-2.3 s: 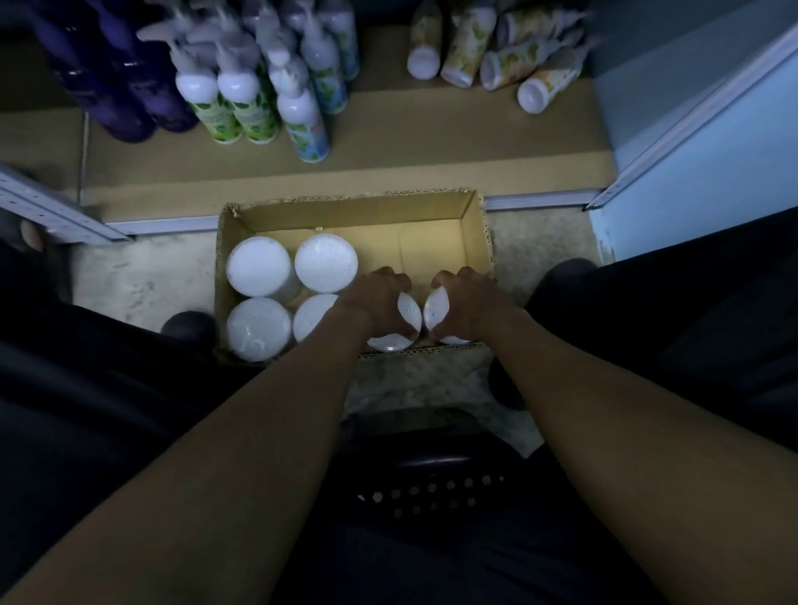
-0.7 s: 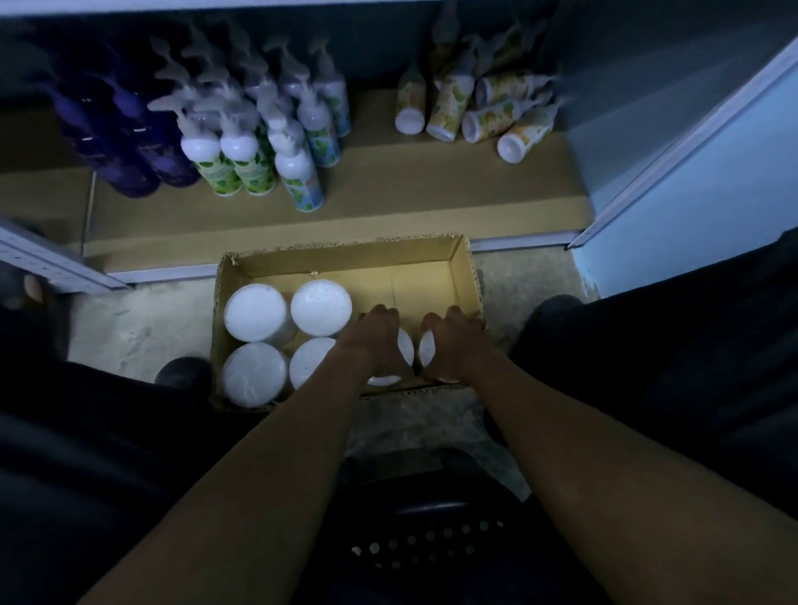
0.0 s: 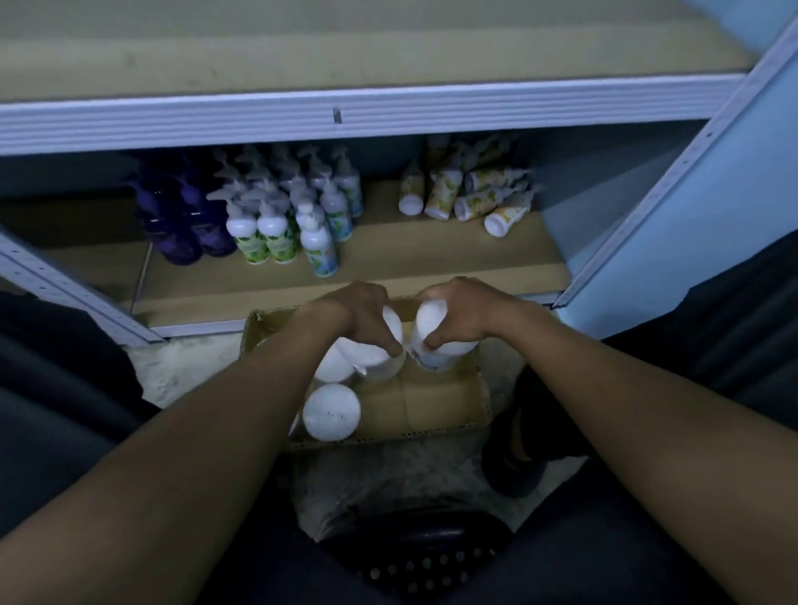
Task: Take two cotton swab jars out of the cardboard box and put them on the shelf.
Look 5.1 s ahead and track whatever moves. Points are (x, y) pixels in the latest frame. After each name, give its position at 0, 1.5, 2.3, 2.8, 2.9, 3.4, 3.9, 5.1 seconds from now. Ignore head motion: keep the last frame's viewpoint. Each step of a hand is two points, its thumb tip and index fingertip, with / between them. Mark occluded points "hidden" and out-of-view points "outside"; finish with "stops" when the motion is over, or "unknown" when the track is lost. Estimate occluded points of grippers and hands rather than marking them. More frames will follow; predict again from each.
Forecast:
white cotton swab jar: (375, 346) outside (392, 5) outside outside outside outside outside
white cotton swab jar: (441, 336) outside (499, 5) (498, 7) (503, 5) outside outside outside
left hand: (400, 348)/(386, 308) outside outside outside outside outside outside outside
right hand: (420, 346)/(416, 296) outside outside outside outside outside outside outside

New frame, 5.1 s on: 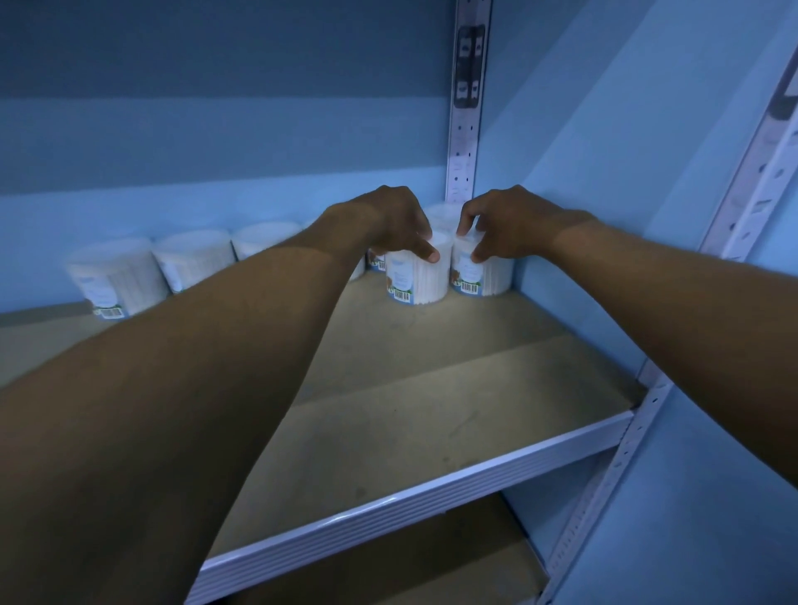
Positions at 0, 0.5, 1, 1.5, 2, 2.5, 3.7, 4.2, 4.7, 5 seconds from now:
left hand: (441, 256)/(427, 235) (439, 263)/(427, 229) (397, 317)/(386, 254) (277, 526)/(293, 381) outside outside outside outside outside outside
right hand: (472, 261)/(464, 236) (468, 263)/(461, 229) (444, 305)/(444, 254) (366, 488)/(352, 387) outside outside outside outside outside outside

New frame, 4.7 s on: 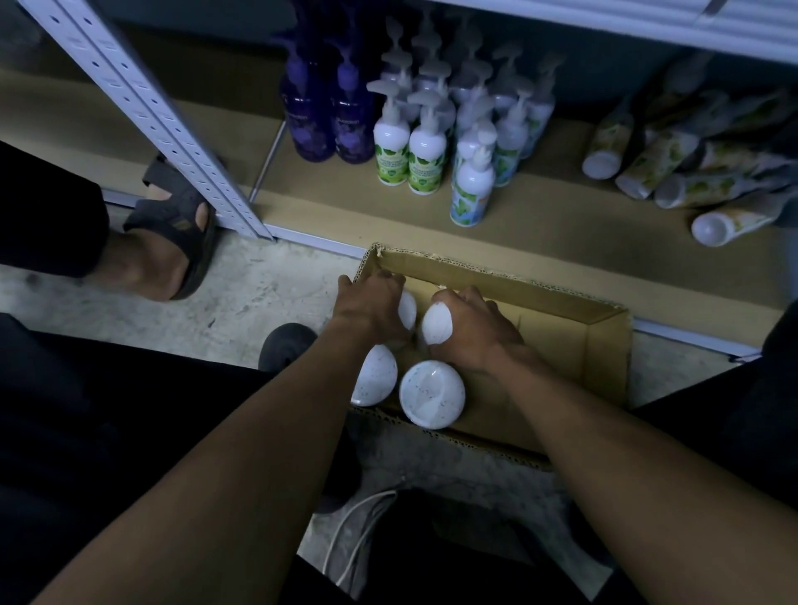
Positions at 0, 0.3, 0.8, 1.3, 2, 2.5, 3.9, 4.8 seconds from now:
white cotton swab jar: (390, 312) (397, 316) (414, 310) (495, 297) hidden hidden outside outside
white cotton swab jar: (445, 326) (455, 327) (487, 318) (629, 322) hidden hidden outside outside
left hand: (407, 331)/(400, 280) (414, 330)/(405, 278) (440, 321)/(432, 251) (547, 301)/(527, 205) unknown
right hand: (423, 347)/(435, 305) (438, 345)/(441, 292) (474, 332)/(467, 261) (589, 323)/(570, 211) unknown

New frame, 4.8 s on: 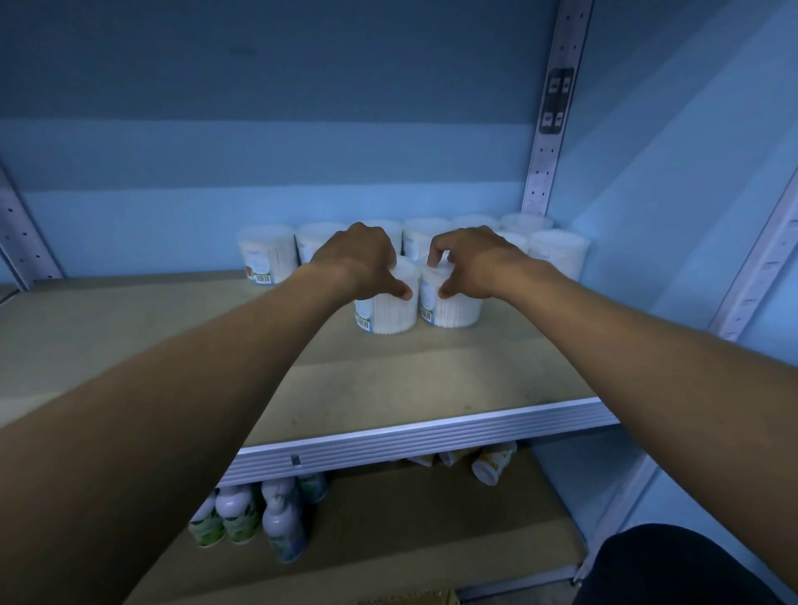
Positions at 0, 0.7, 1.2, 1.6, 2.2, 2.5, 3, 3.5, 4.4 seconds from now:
white cotton swab jar: (387, 297) (387, 275) (387, 272) (390, 268) (383, 274) stops
white cotton swab jar: (450, 293) (444, 271) stops
left hand: (415, 290)/(391, 261) (411, 269)/(388, 247) (412, 266)/(388, 247) (412, 272)/(391, 255) (369, 329)/(342, 275) (320, 413)/(302, 347) outside/(246, 519) outside outside
right hand: (437, 295)/(431, 266) (435, 274)/(430, 250) (434, 271)/(428, 245) (431, 276)/(427, 232) (402, 338)/(395, 277) (365, 417)/(358, 345) (291, 597)/(285, 508) outside outside

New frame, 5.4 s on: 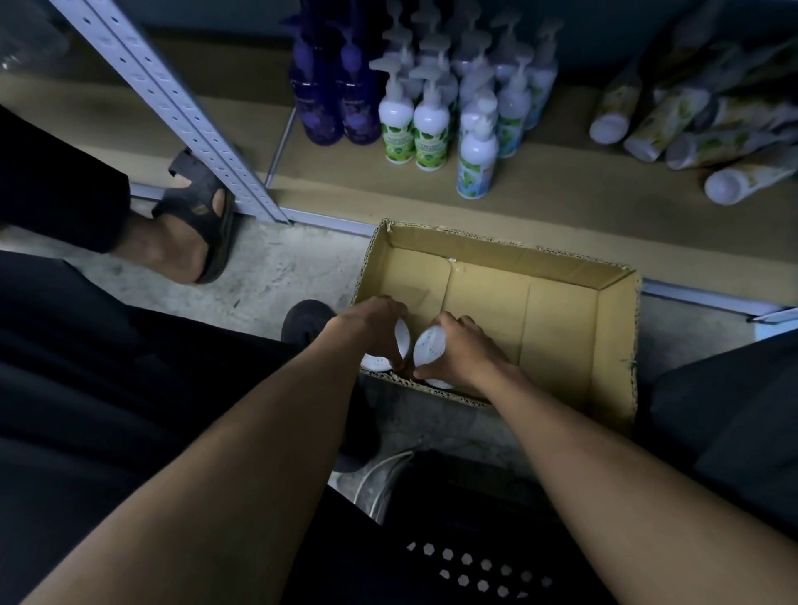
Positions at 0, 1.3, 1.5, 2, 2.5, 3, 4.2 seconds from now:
white cotton swab jar: (384, 344) (495, 135) (584, 3) hidden outside outside outside
white cotton swab jar: (439, 357) (649, 206) outside hidden outside outside outside
left hand: (403, 368)/(406, 314) (581, 167)/(554, 93) (692, 34)/outside unknown
right hand: (413, 374)/(433, 328) (572, 199)/(588, 120) (717, 75)/outside unknown

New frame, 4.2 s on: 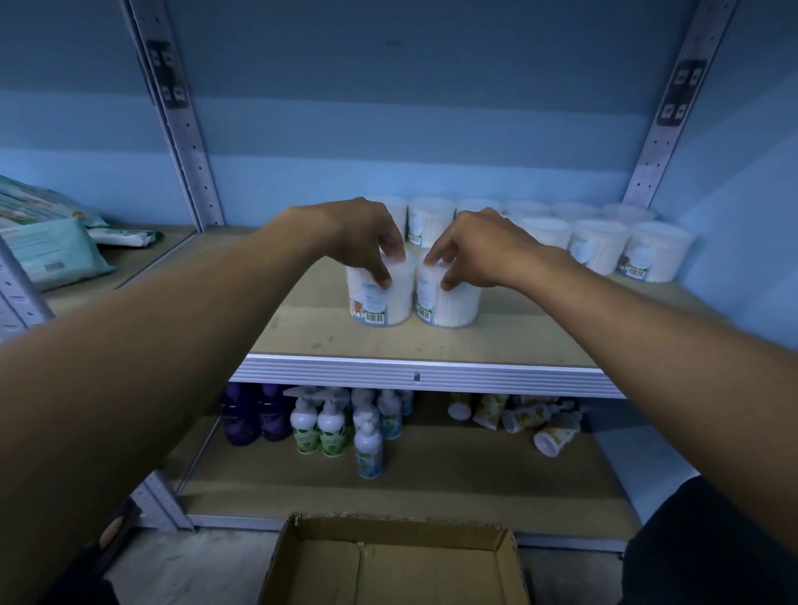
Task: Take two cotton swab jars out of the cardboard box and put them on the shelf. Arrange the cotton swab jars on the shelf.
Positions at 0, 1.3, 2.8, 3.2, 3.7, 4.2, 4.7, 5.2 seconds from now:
white cotton swab jar: (596, 246) (596, 246) (596, 246) (596, 246) (598, 246) (595, 249) (601, 256) (612, 273)
white cotton swab jar: (655, 252) (655, 252) (655, 252) (655, 252) (655, 252) (653, 255) (666, 264) (686, 282)
white cotton swab jar: (380, 287) (383, 241) (383, 229) stops
white cotton swab jar: (448, 289) (435, 243) (450, 226) stops
left hand: (390, 279)/(398, 254) (391, 235)/(397, 219) (517, 235)/(514, 209) (589, 240)/(585, 212) (627, 245)/(625, 212) (624, 246)/(627, 217) (634, 255)/(635, 225) (651, 270)/(651, 237)
right hand: (442, 285)/(426, 257) (429, 239)/(419, 218) (591, 248)/(574, 212) (652, 246)/(639, 209) (639, 244)/(647, 209) (634, 246)/(634, 221) (649, 254)/(646, 228) (667, 271)/(663, 239)

